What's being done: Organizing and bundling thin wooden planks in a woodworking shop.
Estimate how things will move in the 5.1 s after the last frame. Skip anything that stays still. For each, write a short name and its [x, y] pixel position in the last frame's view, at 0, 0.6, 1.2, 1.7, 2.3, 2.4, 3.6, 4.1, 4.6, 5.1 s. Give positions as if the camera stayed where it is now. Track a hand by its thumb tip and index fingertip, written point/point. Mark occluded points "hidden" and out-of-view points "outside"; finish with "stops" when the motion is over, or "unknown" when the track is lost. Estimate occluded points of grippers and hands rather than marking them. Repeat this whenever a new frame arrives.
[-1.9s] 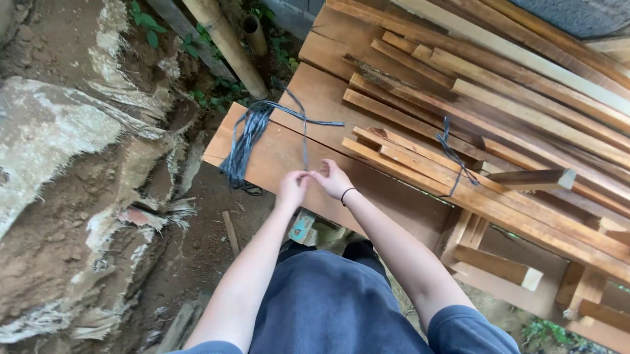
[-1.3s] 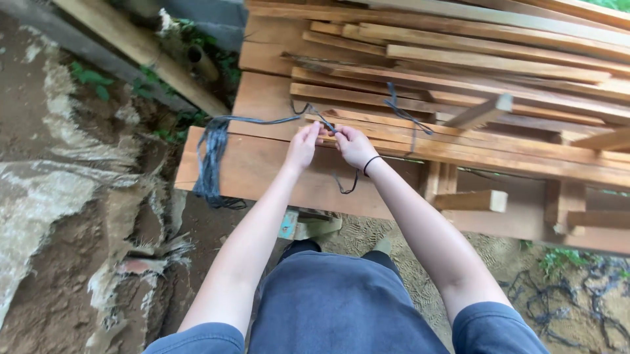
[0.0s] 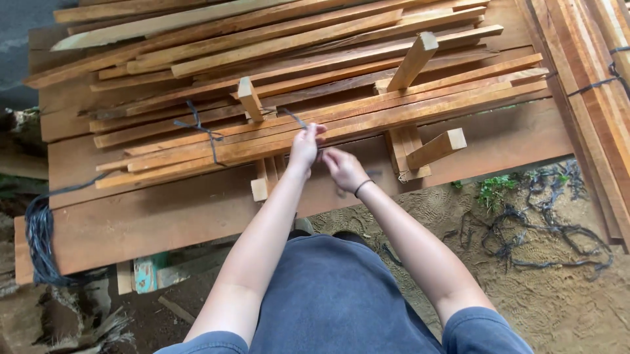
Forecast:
short piece of black twine: [315, 140] [334, 175] [351, 168] [349, 162] [356, 99] [364, 104] [356, 99] [349, 88] [352, 95] [354, 103]
left hand: [311, 124]/[325, 128] [328, 168]/[329, 184] [340, 109]/[335, 117] [355, 124]/[351, 131] [357, 94]/[359, 101] [354, 99]/[354, 105] [341, 89]/[348, 93] [359, 87]/[363, 92] [360, 97]/[354, 106] [355, 110]/[354, 110]
right hand: [323, 159]/[321, 161] [334, 178]/[334, 182] [358, 170]/[359, 175] [357, 165]/[357, 169] [367, 98]/[366, 109] [371, 76]/[354, 86] [357, 110]/[360, 107] [356, 104]/[355, 107] [358, 99]/[355, 109] [357, 102]/[359, 106]

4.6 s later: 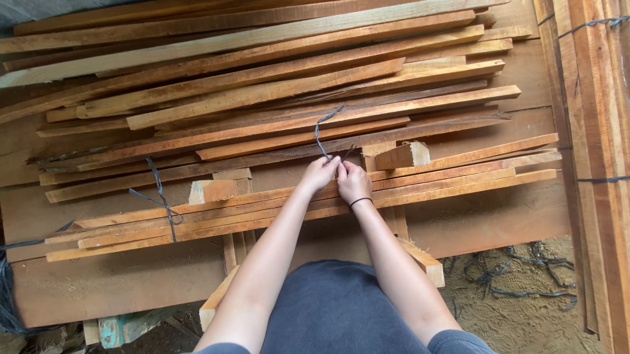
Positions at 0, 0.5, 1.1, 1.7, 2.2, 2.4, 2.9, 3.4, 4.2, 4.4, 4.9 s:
short piece of black twine: [333, 159] [335, 169] [335, 172] [336, 171] [338, 181] [338, 184] [338, 182] [337, 178] [335, 166] [336, 167] [342, 174]
left hand: [343, 159]/[337, 160] [337, 170]/[336, 167] [335, 171]/[334, 169] [334, 152]/[338, 162] [331, 153]/[337, 161] [327, 150]/[333, 159] [325, 150]/[332, 159] [335, 144]/[339, 154] [331, 149]/[334, 159] [336, 148]/[341, 154] [334, 178]/[336, 178]
right hand: [339, 165]/[337, 172] [340, 165]/[342, 167] [341, 180]/[337, 178] [342, 167]/[335, 173] [341, 194]/[343, 201] [341, 196]/[343, 205] [341, 194]/[339, 201] [336, 194]/[333, 198] [336, 169]/[340, 174] [335, 172]/[336, 172] [340, 173]/[339, 175]

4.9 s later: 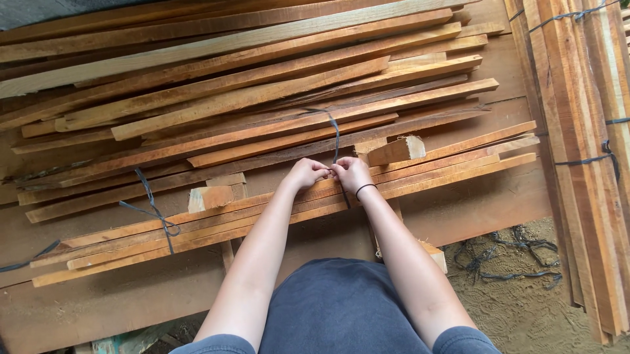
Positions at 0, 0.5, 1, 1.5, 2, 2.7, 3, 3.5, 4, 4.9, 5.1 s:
short piece of black twine: [335, 169] [335, 171] [334, 171] [337, 172] [338, 176] [335, 176] [335, 177] [332, 175] [337, 179] [339, 182] [338, 191]
left hand: [327, 174]/[329, 173] [327, 172]/[330, 169] [330, 171]/[330, 169] [331, 173]/[333, 169] [332, 173]/[333, 170] [330, 172]/[330, 170] [330, 172]/[330, 170] [327, 169]/[330, 170] [329, 171]/[330, 172] [328, 160]/[332, 165] [330, 165]/[333, 169]
right hand: [333, 168]/[332, 170] [332, 167]/[331, 172] [332, 173]/[335, 169] [338, 171]/[338, 170] [338, 175]/[338, 178] [335, 180]/[336, 179] [335, 180]/[334, 179] [334, 177]/[333, 170] [338, 171]/[332, 170] [344, 192]/[348, 191] [340, 201]/[346, 199]

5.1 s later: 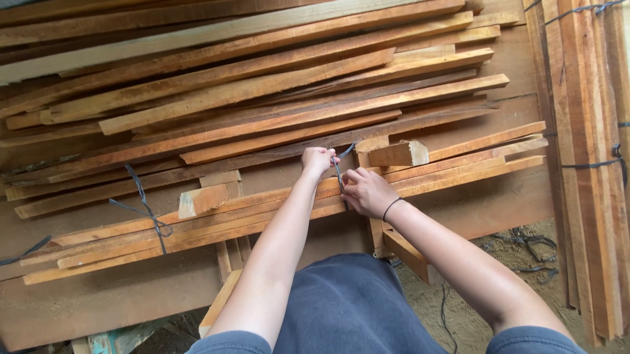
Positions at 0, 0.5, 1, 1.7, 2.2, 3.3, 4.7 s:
bundle of thin wooden planks: [307, 202] [307, 202] [307, 202] [301, 217] [308, 235] [307, 237] [301, 237]
left hand: [334, 153]/[336, 158] [330, 145]/[332, 149] [277, 165]/[269, 178] [262, 189]/[263, 190] [270, 211]/[265, 211] [279, 223]/[273, 216] [268, 229]/[290, 229]
right hand: [344, 196]/[350, 194] [344, 206]/[347, 198] [325, 141]/[335, 157] [315, 189]/[331, 180] [319, 216]/[328, 198] [331, 217]/[333, 204] [279, 227]/[309, 211]

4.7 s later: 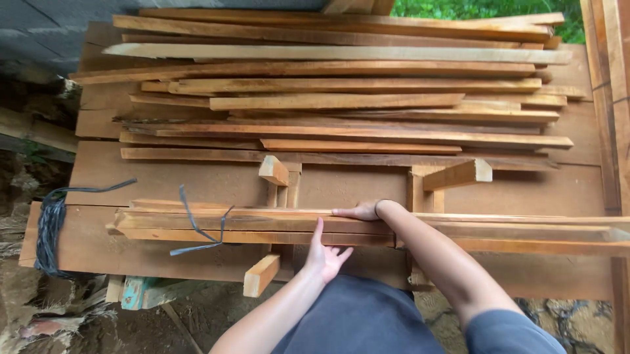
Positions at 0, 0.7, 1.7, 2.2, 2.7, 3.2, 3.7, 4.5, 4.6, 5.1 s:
bundle of thin wooden planks: [349, 226] [349, 203] [348, 209] [341, 225] [344, 228] [340, 234] [335, 207] [344, 201] stops
left hand: [320, 215]/[333, 231] [313, 185]/[330, 201] [330, 212]/[331, 225] [318, 223]/[323, 230] [321, 227]/[331, 232] [309, 227]/[331, 234] [322, 212]/[323, 206] [329, 199]/[325, 213] [330, 200]/[326, 214] [281, 209]/[303, 214]
right hand: [331, 214]/[354, 219] [337, 217]/[342, 179] [349, 186]/[363, 192] [343, 217]/[359, 217] [335, 212]/[359, 214] [341, 247]/[353, 222] [354, 233]/[357, 185] [353, 221]/[356, 181] [353, 222]/[357, 180] [377, 147]/[387, 152]

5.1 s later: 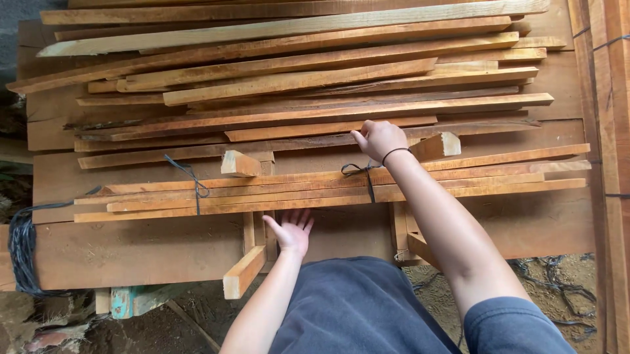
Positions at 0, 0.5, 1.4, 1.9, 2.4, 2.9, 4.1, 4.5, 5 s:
bundle of thin wooden planks: [327, 190] [326, 197] [335, 275] [534, 294] outside outside outside outside outside
left hand: [258, 210]/[285, 209] [249, 209]/[272, 202] [205, 293]/[260, 231] [427, 256]/[450, 211] [623, 189]/[590, 195] outside outside outside/[628, 57] [563, 75]/[550, 43]
right hand: [353, 135]/[365, 138] [339, 175]/[363, 183] [409, 258]/[422, 236] [582, 311]/[562, 300] [629, 304]/[606, 304] outside outside outside outside

